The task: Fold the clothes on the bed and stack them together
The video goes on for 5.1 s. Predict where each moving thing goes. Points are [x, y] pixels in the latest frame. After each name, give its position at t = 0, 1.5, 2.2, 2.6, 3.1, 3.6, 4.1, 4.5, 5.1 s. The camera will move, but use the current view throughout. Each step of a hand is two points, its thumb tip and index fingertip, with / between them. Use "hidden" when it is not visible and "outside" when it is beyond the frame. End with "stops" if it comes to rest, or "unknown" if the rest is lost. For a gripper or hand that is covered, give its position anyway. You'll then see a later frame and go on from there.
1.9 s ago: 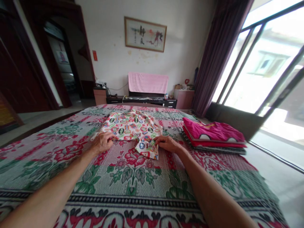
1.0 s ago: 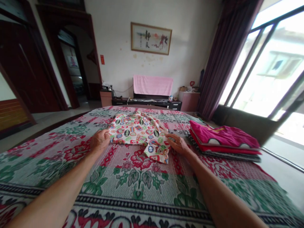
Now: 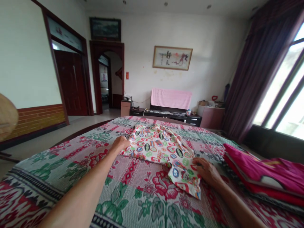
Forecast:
white cartoon-print shirt: [157, 146] [157, 147] [158, 147] [158, 147] [160, 154] [161, 145] [157, 145] stops
left hand: [129, 143]/[127, 145] [126, 145]/[126, 145] [124, 151]/[124, 153] [123, 150]/[125, 151] [119, 149]/[120, 150] [130, 139]/[126, 139] [129, 147]/[129, 140] [126, 150]/[130, 142] [129, 142]/[129, 138]
right hand: [198, 167]/[193, 164] [185, 167]/[181, 169] [199, 176]/[193, 176] [195, 176]/[189, 178] [204, 182]/[198, 185] [187, 141]/[188, 144] [193, 157]/[194, 159] [193, 158]/[192, 157] [192, 163]/[191, 160]

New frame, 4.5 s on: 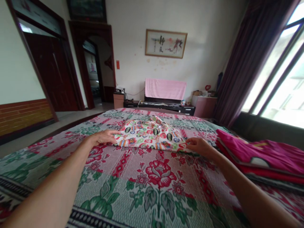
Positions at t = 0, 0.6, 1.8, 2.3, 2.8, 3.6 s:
white cartoon-print shirt: [150, 135] [149, 135] [151, 145] [152, 150] stops
left hand: [117, 142]/[121, 134] [120, 134]/[121, 130] [112, 147]/[116, 146] [126, 139]/[125, 134] [128, 142]/[125, 135] [127, 142]/[126, 136]
right hand: [186, 146]/[185, 145] [185, 150]/[184, 148] [201, 166]/[205, 166] [190, 141]/[190, 145] [188, 138]/[188, 142] [189, 142]/[188, 141]

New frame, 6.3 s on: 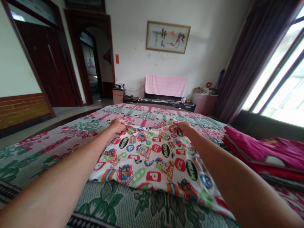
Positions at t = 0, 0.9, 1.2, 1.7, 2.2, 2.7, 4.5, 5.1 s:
white cartoon-print shirt: [152, 160] [152, 162] [153, 163] [154, 164] [154, 165] [154, 164] [150, 163] [145, 163]
left hand: [125, 129]/[127, 128] [118, 140]/[120, 140] [118, 137]/[121, 137] [118, 133]/[122, 133] [115, 136]/[119, 137] [111, 131]/[115, 130] [125, 137]/[124, 133] unknown
right hand: [173, 125]/[176, 126] [192, 140]/[189, 142] [185, 147]/[182, 149] [186, 141]/[184, 144] [191, 152]/[190, 155] [183, 149]/[181, 150] [199, 140]/[194, 139] [196, 142]/[190, 140]

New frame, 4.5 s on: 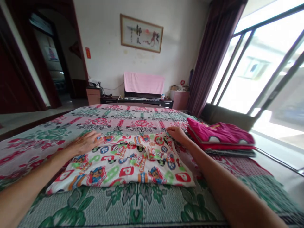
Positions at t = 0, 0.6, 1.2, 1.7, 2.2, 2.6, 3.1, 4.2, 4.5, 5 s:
white cartoon-print shirt: [128, 160] [124, 161] [125, 160] [123, 161] [125, 161] [129, 160] [129, 159] [131, 151] [132, 149] [129, 149]
right hand: [170, 132]/[166, 131] [167, 134]/[164, 133] [162, 143]/[160, 142] [155, 154]/[151, 155] [167, 133]/[168, 137] [165, 137]/[167, 136] [166, 136]/[168, 137] [165, 132]/[166, 132] [163, 130]/[162, 128] [108, 132]/[103, 129]

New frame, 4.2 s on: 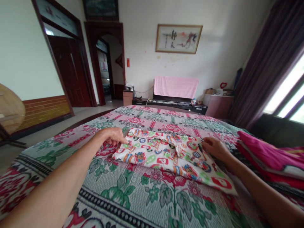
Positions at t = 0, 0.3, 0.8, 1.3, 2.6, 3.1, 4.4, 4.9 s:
white cartoon-print shirt: [162, 155] [164, 153] [163, 152] [163, 149] [174, 156] [175, 157] [173, 156] [176, 157]
left hand: [129, 144]/[120, 143] [129, 147]/[119, 145] [125, 151]/[118, 147] [126, 145]/[125, 144] [160, 155]/[159, 143] [160, 175]/[164, 165] [153, 144]/[154, 143] [153, 152]/[149, 152]
right hand: [202, 143]/[202, 143] [200, 141]/[198, 137] [143, 131]/[139, 128] [141, 127]/[139, 129] [167, 131]/[167, 126] [166, 138]/[166, 130] [171, 153]/[162, 152] [172, 165]/[177, 168]

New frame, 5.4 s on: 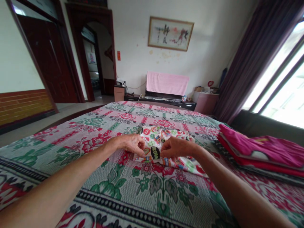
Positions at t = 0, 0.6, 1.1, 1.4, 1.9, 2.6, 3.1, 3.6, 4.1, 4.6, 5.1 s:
left hand: [143, 157]/[140, 154] [143, 160]/[142, 155] [142, 160]/[141, 154] [140, 159]/[140, 154] [141, 159]/[141, 154] [142, 144]/[143, 144] [145, 145]/[145, 145] [145, 146]/[146, 145] [145, 146]/[146, 144] [144, 141]/[140, 143] [140, 151]/[134, 155]
right hand: [163, 158]/[165, 162] [158, 153]/[154, 155] [157, 154]/[153, 153] [157, 155]/[152, 152] [157, 154]/[152, 153] [159, 152]/[157, 150] [160, 137]/[164, 144] [159, 140]/[161, 145] [158, 140]/[161, 146] [162, 141]/[163, 144] [146, 130]/[147, 132]

